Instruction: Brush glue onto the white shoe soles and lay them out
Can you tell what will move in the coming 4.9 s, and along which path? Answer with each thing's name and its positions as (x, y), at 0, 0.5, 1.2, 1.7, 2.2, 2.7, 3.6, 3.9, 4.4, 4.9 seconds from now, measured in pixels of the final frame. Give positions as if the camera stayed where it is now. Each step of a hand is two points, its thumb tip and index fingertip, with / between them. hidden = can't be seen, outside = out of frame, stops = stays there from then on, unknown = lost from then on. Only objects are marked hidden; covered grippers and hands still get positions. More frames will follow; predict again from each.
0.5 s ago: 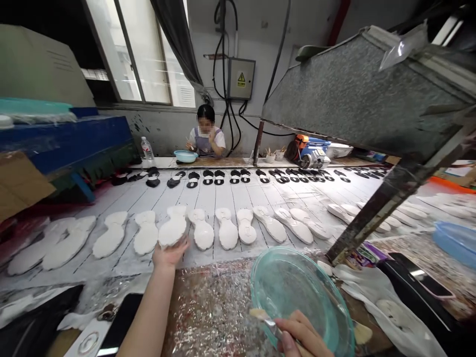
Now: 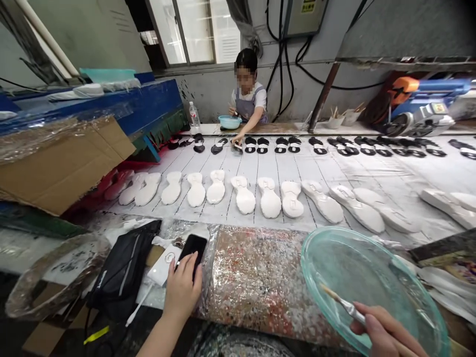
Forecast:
wooden-handled glue brush: hidden (409, 327) (411, 326) (417, 328) (430, 333) (392, 298) (352, 274) (370, 288) (380, 316) (388, 303)
white shoe sole: (292, 199) (292, 199) (292, 199) (292, 199) (279, 193) (281, 190) (257, 219) (276, 216) (291, 227) (280, 220)
left hand: (203, 268)/(203, 257) (249, 257)/(255, 252) (317, 224)/(313, 219) (290, 219)/(287, 215) (288, 203)/(283, 199) (288, 191)/(282, 186) (254, 215)/(264, 214) (267, 210)/(283, 212) (283, 215)/(300, 224) (272, 212)/(290, 214)

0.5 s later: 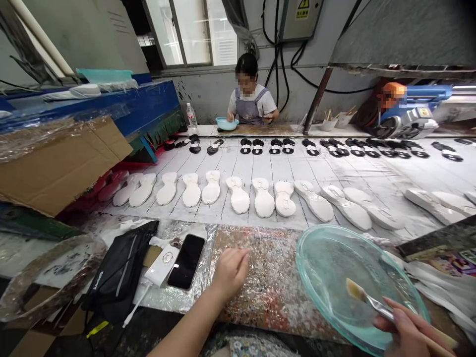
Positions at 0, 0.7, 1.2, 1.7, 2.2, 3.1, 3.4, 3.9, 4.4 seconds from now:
wooden-handled glue brush: (394, 316) (396, 316) (401, 318) (412, 322) (379, 291) (343, 269) (358, 280) (365, 305) (373, 293)
white shoe sole: (284, 198) (284, 198) (284, 198) (274, 193) (276, 190) (253, 219) (271, 216) (285, 225) (275, 219)
left hand: (246, 256)/(251, 251) (310, 223)/(307, 218) (285, 219)/(282, 215) (283, 203)/(278, 199) (283, 191)/(277, 187) (250, 215)/(260, 214) (262, 209)/(278, 211) (278, 214)/(294, 223) (267, 211)/(284, 213)
right hand: (387, 306)/(388, 297) (378, 297)/(368, 292) (377, 300)/(372, 295) (380, 295)/(366, 291) (357, 271)/(343, 270) (328, 264)/(330, 274) (337, 267)/(328, 266) (333, 280)/(329, 273) (341, 277)/(335, 273)

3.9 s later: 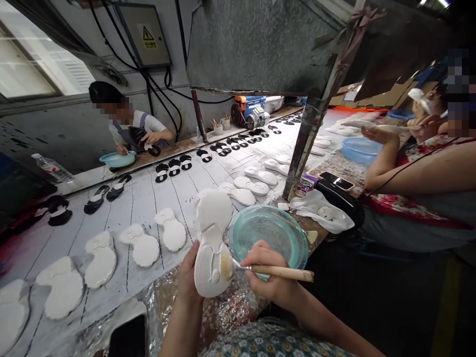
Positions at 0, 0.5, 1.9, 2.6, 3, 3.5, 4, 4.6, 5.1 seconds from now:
wooden-handled glue brush: (266, 270) (268, 256) (217, 291) (265, 270) (271, 249) (263, 243) (246, 247) (238, 297) (251, 246)
white shoe sole: (212, 242) (201, 242) (184, 244) (199, 246) (202, 251) (196, 270) (202, 252) (196, 237) (197, 239)
left hand: (199, 239)/(214, 237) (190, 242)/(205, 233) (172, 246)/(183, 239) (190, 233)/(206, 235) (198, 240)/(209, 237) (192, 259)/(196, 244) (200, 246)/(208, 235) (186, 233)/(196, 220) (183, 234)/(201, 224)
right hand: (248, 268)/(242, 266) (251, 260)/(246, 261) (215, 293)/(206, 291) (244, 266)/(237, 271) (254, 243)/(245, 245) (253, 242)/(261, 254) (231, 251)/(226, 255) (227, 286)/(219, 285) (239, 246)/(236, 254)

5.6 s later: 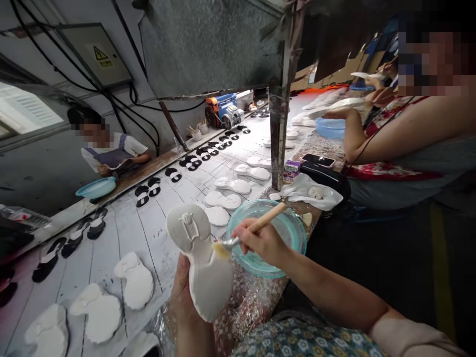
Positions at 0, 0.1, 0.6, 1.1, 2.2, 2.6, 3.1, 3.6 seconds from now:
wooden-handled glue brush: (251, 227) (245, 233) (252, 307) (260, 321) (260, 257) (268, 256) (256, 259) (259, 286)
white shoe sole: (201, 260) (205, 257) (194, 249) (192, 259) (199, 266) (204, 270) (210, 267) (202, 264)
left hand: (186, 252)/(205, 239) (189, 254)/(203, 239) (178, 242)/(191, 226) (181, 249)/(187, 232) (198, 239)/(221, 247) (196, 246)/(225, 252) (197, 255)/(207, 240) (193, 249)/(198, 233)
right hand: (232, 231)/(231, 242) (228, 233)/(229, 240) (232, 300)/(217, 294) (237, 319)/(221, 311) (256, 268)/(245, 266) (253, 266)/(245, 266) (245, 268)/(234, 271) (246, 301)/(235, 308)

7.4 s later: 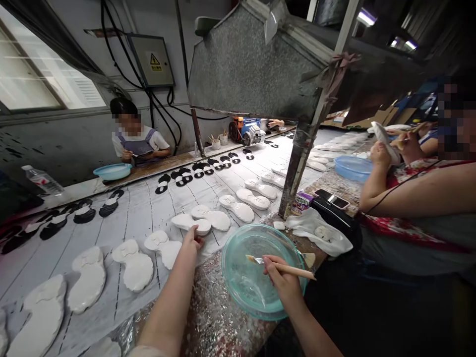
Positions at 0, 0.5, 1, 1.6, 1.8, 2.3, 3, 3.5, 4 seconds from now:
wooden-handled glue brush: (281, 267) (252, 274) (268, 282) (267, 279) (269, 282) (253, 309) (223, 339) (258, 307) (255, 303)
white shoe sole: (191, 224) (185, 259) (197, 243) (202, 251) (198, 246) (186, 242) (199, 240) (196, 251) (212, 263)
left hand: (193, 222)/(195, 224) (167, 289)/(181, 264) (189, 251)/(203, 242) (190, 253)/(204, 246) (185, 254)/(199, 241) (182, 267)/(190, 254) (175, 255)/(194, 242) (180, 255)/(201, 250) (195, 260)/(208, 257)
right hand: (266, 260)/(262, 259) (246, 279)/(252, 286) (247, 283)/(243, 283) (245, 271)/(238, 269) (244, 281)/(238, 279) (226, 295)/(221, 289) (215, 333)/(198, 321) (238, 308)/(228, 310) (234, 292)/(227, 289)

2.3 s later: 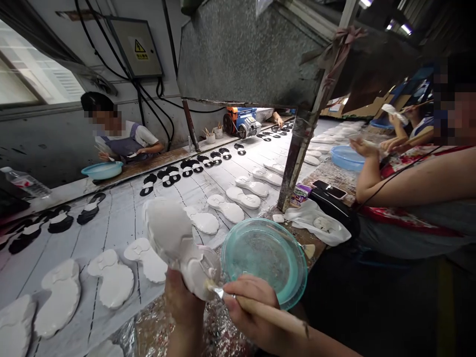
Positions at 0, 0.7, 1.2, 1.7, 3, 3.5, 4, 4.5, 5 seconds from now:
wooden-handled glue brush: (257, 308) (227, 343) (261, 305) (258, 301) (232, 333) (224, 339) (248, 266) (253, 278) (251, 311)
white shoe sole: (181, 248) (193, 249) (191, 264) (210, 276) (172, 264) (174, 270) (176, 276) (196, 285) (165, 277)
left hand: (181, 267)/(188, 253) (173, 255)/(192, 241) (178, 255)/(200, 248) (194, 260)/(208, 255) (176, 266)/(192, 248) (158, 261)/(180, 241) (164, 256)/(190, 245) (182, 267)/(196, 256) (168, 248)/(194, 238)
right hand: (228, 295)/(222, 289) (218, 336)/(199, 326) (241, 308)/(230, 311) (236, 291)/(229, 289) (212, 323)/(203, 314) (208, 341)/(198, 328) (230, 274)/(226, 282) (224, 273)/(221, 281) (225, 302)/(216, 293)

